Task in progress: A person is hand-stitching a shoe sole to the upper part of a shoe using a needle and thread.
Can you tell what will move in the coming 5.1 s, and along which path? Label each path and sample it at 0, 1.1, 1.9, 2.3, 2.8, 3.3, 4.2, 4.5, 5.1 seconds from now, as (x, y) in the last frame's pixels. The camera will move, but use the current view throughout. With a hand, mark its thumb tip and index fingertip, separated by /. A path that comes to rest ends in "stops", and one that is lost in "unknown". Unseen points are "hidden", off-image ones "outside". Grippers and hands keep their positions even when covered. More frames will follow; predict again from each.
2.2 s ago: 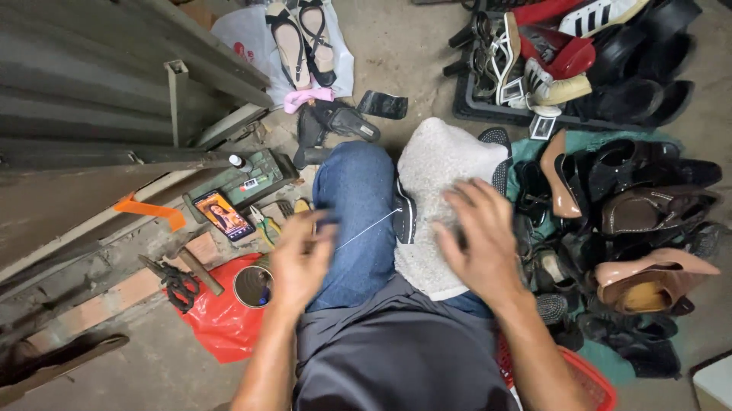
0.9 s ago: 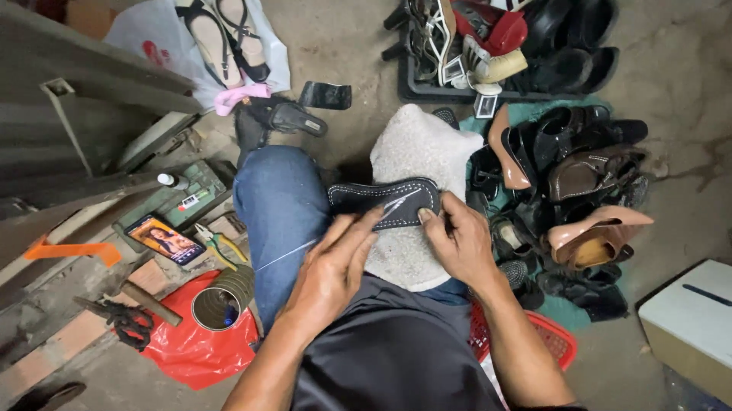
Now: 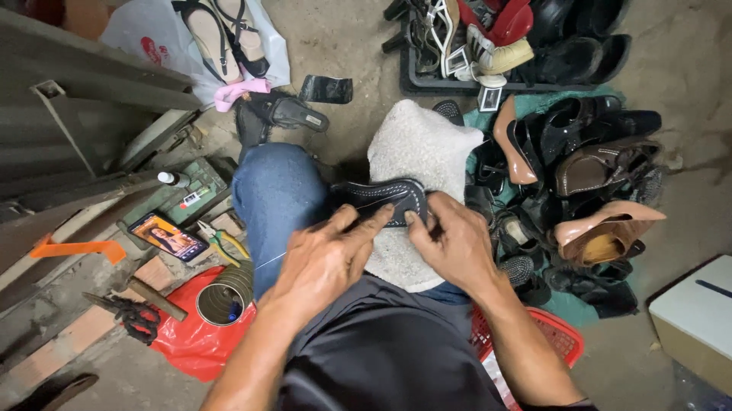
black shoe sole with white stitching: (384, 201) (364, 220) (365, 229) (364, 224) (364, 224) (368, 220) (374, 209) (361, 213) (362, 211)
stitching awl needle: (387, 205) (344, 214) (345, 223) (263, 252) (296, 252) hidden hidden hidden hidden
white thread: (270, 261) (387, 205) (377, 220) (319, 226) (351, 216) (360, 230) (312, 234) (304, 225) (351, 211)
left hand: (365, 235)/(393, 217) (343, 225)/(350, 214) (348, 228)/(349, 224) (297, 254)/(264, 264) (325, 235)/(323, 236) (370, 250)/(365, 264) (258, 300)/(260, 302) (108, 344)/(127, 351) (347, 226)/(350, 209)
right hand: (408, 215)/(431, 228) (388, 214)/(385, 208) (381, 229)/(365, 201) (399, 233)/(392, 236) (385, 255)/(389, 231) (368, 233)/(381, 220) (388, 216)/(401, 215) (442, 177)/(446, 196) (361, 239)/(383, 195)

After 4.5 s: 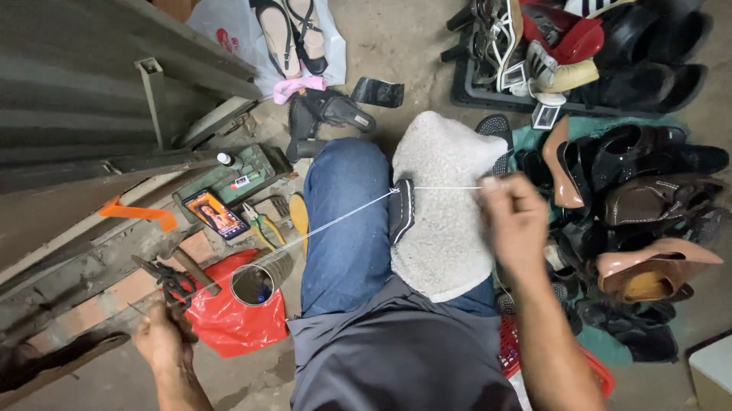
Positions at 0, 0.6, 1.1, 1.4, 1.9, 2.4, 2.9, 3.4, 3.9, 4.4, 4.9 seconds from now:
black shoe sole with white stitching: (401, 211) (403, 209) (434, 221) (436, 218) (435, 217) (412, 222) (410, 221) (395, 235) (391, 245) (386, 250) (391, 243)
stitching awl needle: hidden hidden (415, 211) (441, 199) (439, 196) (398, 206) (401, 204) (382, 203) (383, 209) (372, 214) (310, 226)
white thread: (343, 217) (394, 207) (343, 209) (343, 209) (343, 209) hidden hidden hidden (396, 200) (394, 207) (348, 206)
left hand: (153, 303)/(167, 312) (388, 221)/(392, 206) (398, 228)/(411, 203) (413, 233)/(429, 211) (410, 224)/(436, 204) (369, 233)/(398, 217) (372, 214)/(406, 210) (377, 210)/(382, 207) (371, 219)/(378, 211) (370, 223)/(366, 212) (333, 224)/(323, 192)
right hand: (487, 185)/(489, 204) (400, 235)/(426, 196) (467, 217)/(478, 229) (449, 213)/(467, 220) (447, 214)/(467, 226) (411, 221)/(433, 224) (401, 230)/(421, 221) (431, 204)/(432, 184) (420, 213)/(414, 199) (414, 227)/(406, 192) (417, 240)/(416, 245)

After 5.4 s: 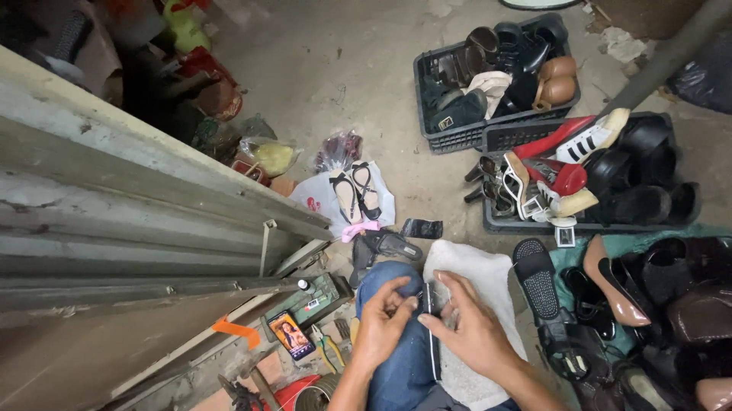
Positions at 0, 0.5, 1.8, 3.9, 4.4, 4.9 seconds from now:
black shoe sole with white stitching: (432, 325) (438, 327) (453, 318) (430, 332) (446, 332) (459, 313)
white thread: (416, 295) hidden (445, 302) (381, 337) (436, 310) (381, 337)
left hand: (412, 304)/(411, 282) (424, 308)/(429, 292) (448, 323)/(441, 308) (312, 385)/(305, 380) (430, 332)/(436, 318) (448, 321)/(456, 305)
right hand: (427, 322)/(437, 276) (440, 328)/(435, 283) (459, 327)/(454, 285) (496, 303)/(503, 287) (511, 304)/(499, 328) (463, 323)/(484, 329)

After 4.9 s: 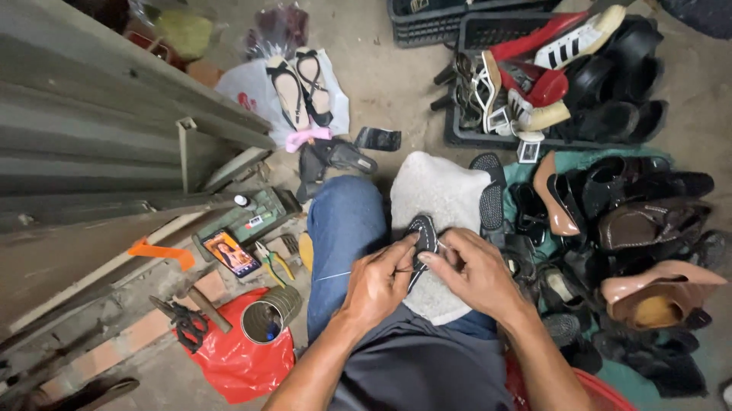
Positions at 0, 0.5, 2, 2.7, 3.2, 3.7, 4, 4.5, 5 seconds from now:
black shoe sole with white stitching: (420, 245) (428, 242) (411, 240) (390, 251) (392, 254) (392, 265) (390, 268) (396, 255) (402, 247)
stitching awl needle: (405, 269) (421, 243) (412, 221) (368, 224) (377, 226) (383, 235) (376, 237) (316, 245) hidden
white thread: (334, 276) (334, 276) hidden (412, 224) (395, 222) (399, 233) (399, 235) (353, 218) (384, 219)
left hand: (410, 256)/(419, 239) (405, 249)/(415, 222) (394, 230)/(403, 233) (352, 233)/(375, 228) (374, 229)/(377, 233) (370, 245)/(380, 232) (375, 247)/(371, 237) (337, 246)/(313, 258) (375, 238)/(371, 211)
right hand: (426, 258)/(447, 264) (442, 244)/(455, 256) (415, 234)/(431, 243) (478, 220)/(487, 215) (423, 248)/(413, 251) (410, 246)/(403, 226) (416, 253)/(405, 220) (421, 263)/(410, 256) (395, 251)/(410, 204)

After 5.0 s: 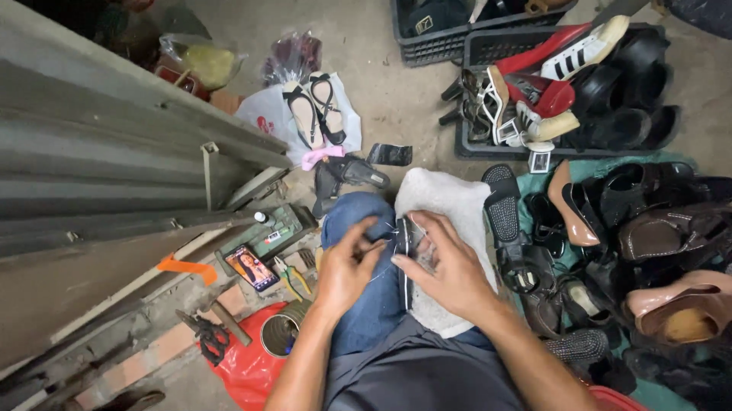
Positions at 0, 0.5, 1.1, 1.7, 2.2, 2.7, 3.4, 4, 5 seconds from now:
black shoe sole with white stitching: (405, 258) (408, 253) (410, 253) (412, 250) (423, 245) (424, 239) (428, 243) (425, 246) (416, 251)
stitching awl needle: hidden hidden hidden hidden (405, 266) (425, 278) (425, 236) (424, 232) (415, 238)
white thread: (389, 232) (401, 233) (396, 237) (358, 267) (338, 257) (463, 218) (343, 255) (343, 255) hidden
left hand: (380, 250)/(375, 224) (395, 253)/(386, 274) (383, 257)/(381, 265) (239, 349)/(230, 359) (415, 251)/(412, 259) (419, 251)/(427, 238) (415, 251)/(426, 238) (403, 261)/(425, 243) (397, 250)/(416, 249)
right hand: (398, 263)/(411, 216) (411, 248)/(419, 210) (420, 250)/(423, 213) (427, 249)/(427, 209) (431, 256)/(436, 217) (536, 215)/(521, 226) (439, 252)/(443, 245) (447, 248)/(449, 248) (421, 251)/(437, 254)

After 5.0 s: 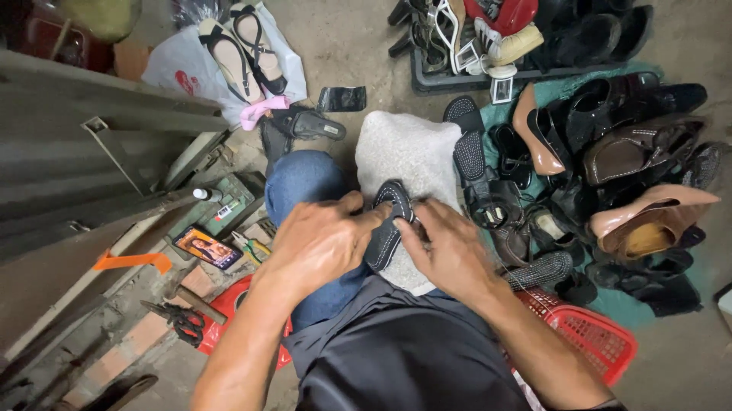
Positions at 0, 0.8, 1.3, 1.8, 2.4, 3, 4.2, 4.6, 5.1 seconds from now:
black shoe sole with white stitching: (388, 223) (363, 249) (361, 252) (361, 253) (367, 230) (363, 222) (370, 209) stops
stitching awl needle: (384, 209) (352, 218) (350, 221) (347, 223) (296, 235) (265, 268) hidden hidden hidden
white thread: hidden hidden (376, 211) (379, 213) (323, 207) (345, 199) stops
left hand: (365, 226)/(387, 221) (347, 229)/(345, 225) (342, 229)/(345, 224) (345, 230)/(343, 228) (319, 235)/(286, 205) (277, 268)/(276, 261) (214, 252)/(182, 237) (202, 248)/(184, 239) (205, 249)/(182, 240)
right hand: (393, 222)/(411, 222) (404, 214)/(405, 178) (400, 230)/(387, 217) (395, 232)/(380, 195) (394, 238)/(377, 230) (352, 220)/(361, 172) (385, 211)/(389, 163) (387, 211)/(389, 162) (391, 209)/(393, 162)

